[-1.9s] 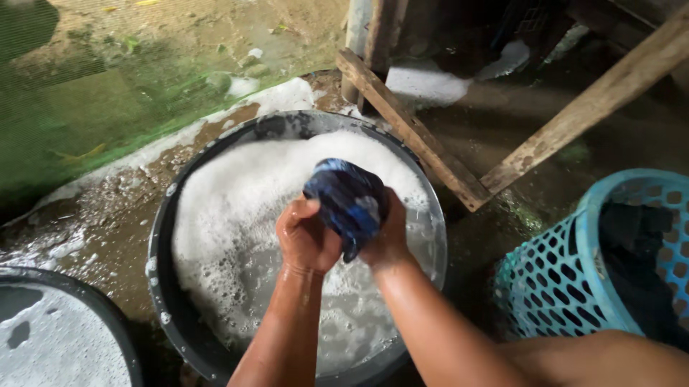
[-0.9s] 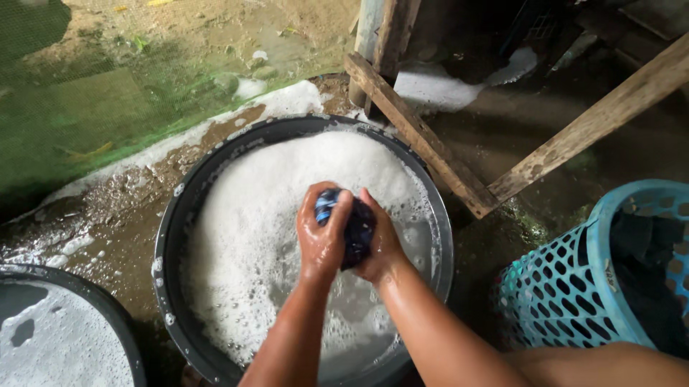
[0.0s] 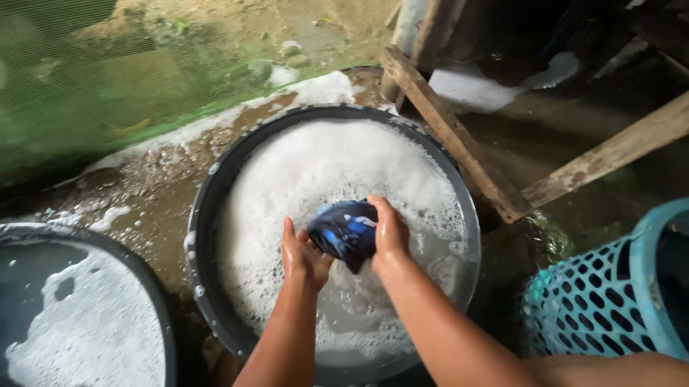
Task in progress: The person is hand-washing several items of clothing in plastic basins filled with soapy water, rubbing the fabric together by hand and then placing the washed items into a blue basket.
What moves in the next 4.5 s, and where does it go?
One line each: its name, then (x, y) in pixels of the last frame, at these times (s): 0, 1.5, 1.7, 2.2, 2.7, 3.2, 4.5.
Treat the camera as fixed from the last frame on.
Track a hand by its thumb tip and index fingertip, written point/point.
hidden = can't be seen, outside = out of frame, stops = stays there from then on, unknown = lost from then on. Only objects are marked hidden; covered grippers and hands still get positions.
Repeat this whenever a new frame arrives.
blue patterned cloth: (344, 232) hidden hidden hidden hidden outside hidden
black shorts: (677, 274) (677, 274) (677, 274) outside (471, 225) (349, 234) (378, 291)
left hand: (286, 222)/(317, 220) (451, 275)/(444, 265) (483, 276)/(476, 262) outside (300, 136)/(279, 51) (211, 257)/(210, 258) (351, 262)/(339, 275)
right hand: (370, 195)/(363, 201) (649, 330)/(652, 263) outside outside unknown

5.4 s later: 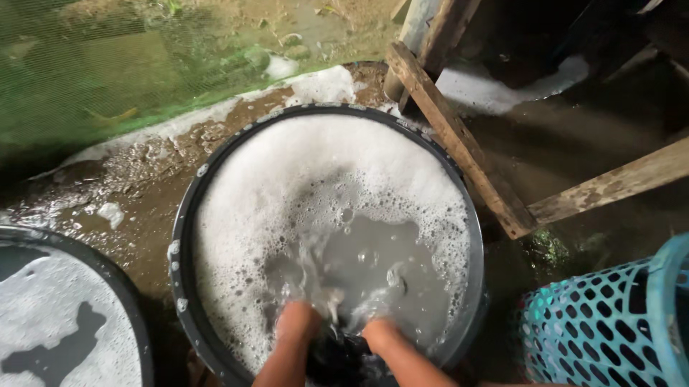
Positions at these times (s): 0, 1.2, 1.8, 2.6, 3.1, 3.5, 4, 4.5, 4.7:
black shorts: (342, 357) (354, 261) (343, 221) (395, 260) (360, 255) (326, 246) (355, 259) (512, 24) (444, 74)
left hand: (324, 315)/(296, 293) (260, 224)/(243, 198) (347, 325)/(329, 298) (262, 197)/(253, 196) (350, 268)/(333, 236) (344, 317)/(335, 297) (327, 254)/(329, 241) outside outside
right hand: (358, 341)/(378, 323) (491, 198)/(475, 209) (361, 294)/(358, 272) (539, 210)/(531, 182) (395, 292)/(386, 246) (368, 307)/(373, 287) (410, 243)/(412, 233) outside outside

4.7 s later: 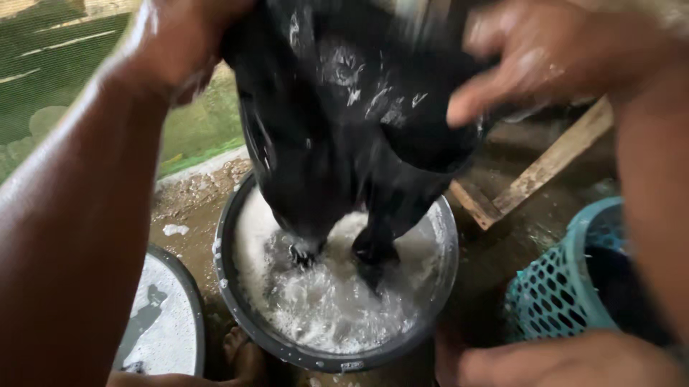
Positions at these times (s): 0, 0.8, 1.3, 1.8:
black shorts: (344, 124) (344, 271) (272, 283) (339, 244)
left hand: (276, 49)/(266, 42) (341, 295)/(337, 264) (329, 287)/(323, 282) (349, 207)/(331, 168)
right hand: (468, 103)/(502, 80) (368, 305)/(360, 273) (362, 278)/(374, 272) (337, 207)/(332, 177)

